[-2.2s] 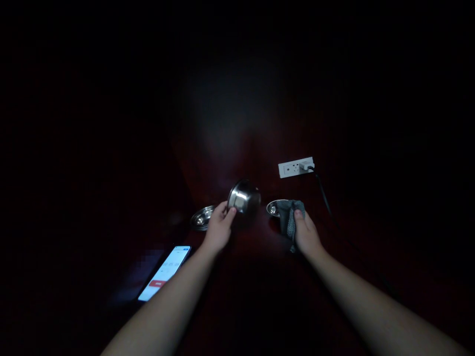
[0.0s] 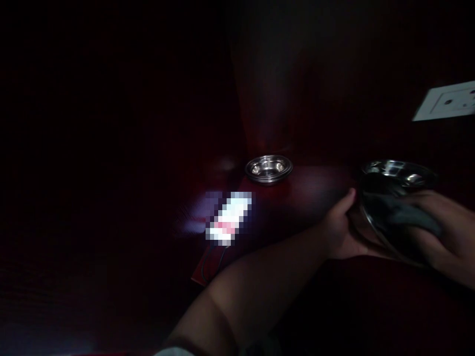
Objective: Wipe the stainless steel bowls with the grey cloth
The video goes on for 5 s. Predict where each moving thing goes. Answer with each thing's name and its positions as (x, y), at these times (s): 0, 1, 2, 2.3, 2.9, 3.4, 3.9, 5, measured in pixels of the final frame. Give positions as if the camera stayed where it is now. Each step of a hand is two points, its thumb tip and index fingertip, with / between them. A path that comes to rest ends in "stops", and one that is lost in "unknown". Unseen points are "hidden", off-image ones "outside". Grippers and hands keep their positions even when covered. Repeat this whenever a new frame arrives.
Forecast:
stainless steel bowl: (387, 225) (396, 237) (394, 215) (390, 215) (387, 226) (389, 222) (388, 220) (383, 220)
grey cloth: hidden (403, 214) (425, 258) (436, 256) (400, 214) (397, 207) (393, 226) (399, 217)
left hand: (348, 190)/(403, 208) (366, 197)/(420, 232) (356, 196)/(412, 221) (355, 193)/(405, 211) (358, 196)/(413, 222) (357, 194)/(409, 216) (361, 194)/(400, 210) (361, 195)/(393, 207)

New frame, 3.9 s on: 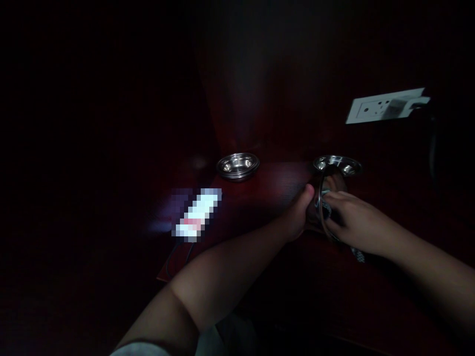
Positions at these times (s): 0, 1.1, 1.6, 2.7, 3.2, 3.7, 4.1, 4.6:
grey cloth: (329, 208) (330, 199) (324, 193) (323, 197) (327, 217) (334, 206) (327, 193) (332, 218)
left hand: (307, 184)/(335, 195) (308, 185)/(331, 193) (302, 182)/(334, 194) (300, 184)/(336, 191) (298, 182)/(334, 198) (305, 184)/(344, 201) (305, 185)/(340, 202) (313, 187)/(335, 193)
right hand: (322, 217)/(319, 218) (319, 214)/(309, 194) (321, 213)/(315, 206) (330, 205)/(312, 197) (324, 225)/(311, 229) (322, 216)/(313, 209) (325, 205)/(317, 202) (324, 221)/(313, 217)

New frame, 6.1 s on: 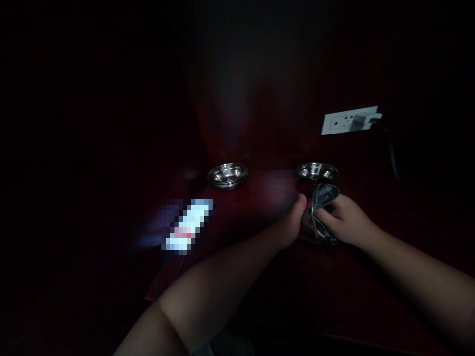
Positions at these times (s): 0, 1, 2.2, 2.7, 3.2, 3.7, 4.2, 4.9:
stainless steel bowl: (316, 215) (316, 216) (310, 211) (311, 211) (313, 212) (309, 206) (307, 205) (305, 204)
grey cloth: (324, 206) (322, 215) (318, 212) (328, 196) (320, 196) (324, 219) (331, 213) (315, 215)
left hand: (299, 194)/(324, 210) (301, 196)/(317, 201) (296, 192)/(315, 197) unknown
right hand: (309, 206)/(309, 211) (310, 206)/(308, 209) (310, 222)/(310, 224) (322, 203)/(318, 203) (314, 211)/(307, 207) (303, 226)/(297, 221) (315, 222)/(311, 211) (303, 221)/(294, 225)

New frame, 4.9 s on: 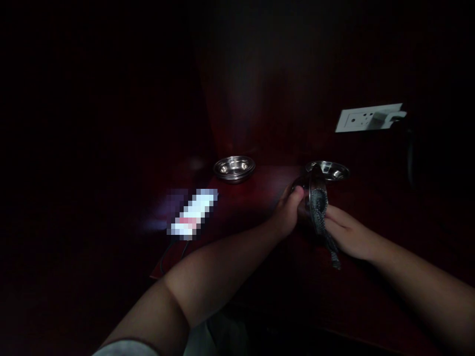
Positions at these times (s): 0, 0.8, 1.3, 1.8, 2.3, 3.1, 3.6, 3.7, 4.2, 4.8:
stainless steel bowl: (311, 201) (314, 213) (312, 209) (314, 202) (316, 208) (316, 207) (321, 202) (320, 203) (321, 212) (317, 214)
grey cloth: (320, 213) (319, 196) (317, 203) (313, 211) (309, 196) (312, 214) (318, 222) (317, 218) (319, 210) (319, 200)
left hand: (299, 185)/(309, 184) (300, 189)/(335, 209) (298, 188)/(324, 197) (289, 187)/(325, 200) (290, 185)/(324, 198) (293, 187)/(325, 198) (290, 186)/(325, 201) (290, 185)/(327, 200) (297, 187)/(331, 205) (298, 188)/(333, 205)
right hand: (307, 217)/(298, 221) (316, 205)/(312, 205) (312, 210)/(306, 210) (313, 216)/(297, 214) (303, 211)/(298, 202) (310, 220)/(308, 219) (310, 232)/(301, 221) (310, 231)/(298, 213) (309, 214)/(306, 207) (315, 205)/(308, 200)

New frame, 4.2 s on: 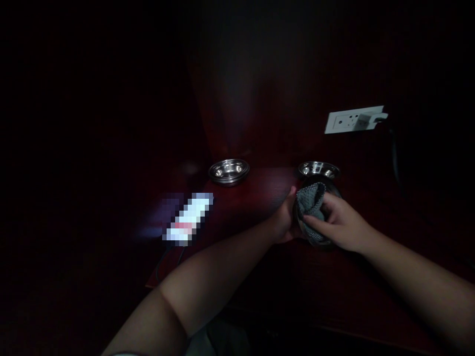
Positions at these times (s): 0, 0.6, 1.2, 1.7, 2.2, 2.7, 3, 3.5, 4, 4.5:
stainless steel bowl: (315, 212) (311, 214) (309, 212) (307, 212) (307, 212) (307, 213) (307, 212) (308, 211) (306, 213) (306, 204)
grey cloth: (312, 210) (312, 200) (309, 200) (307, 201) (306, 200) (306, 201) (306, 200) (308, 199) (307, 201) (307, 206)
right hand: (303, 214)/(299, 208) (308, 205)/(301, 201) (307, 208)/(304, 203) (307, 208)/(304, 205) (309, 208)/(304, 207) (309, 208)/(304, 207) (309, 208)/(305, 207) (310, 208)/(305, 207) (309, 208)/(305, 207) (309, 214)/(306, 214)

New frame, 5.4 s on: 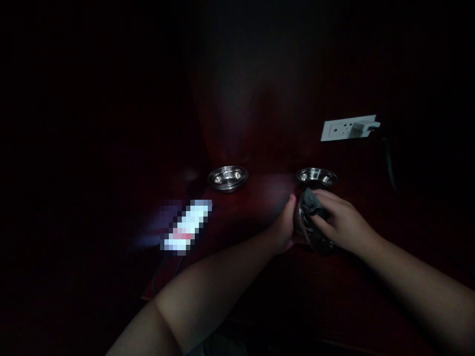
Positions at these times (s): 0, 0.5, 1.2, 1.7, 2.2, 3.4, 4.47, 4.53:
stainless steel bowl: (310, 222) (302, 209) (307, 216) (305, 213) (307, 212) stops
grey cloth: (311, 205) (308, 218) (311, 214) (309, 212) (312, 221) (311, 219) (316, 205) (314, 205)
left hand: (288, 196)/(322, 209) (281, 196)/(313, 202) (285, 197)/(320, 208) stops
right hand: (309, 212)/(300, 209) (311, 224)/(302, 225) (304, 218)/(303, 221) (310, 218)/(305, 219) (306, 231)/(305, 235) (309, 223)/(305, 225) (315, 205)/(310, 205) (314, 209)/(308, 209)

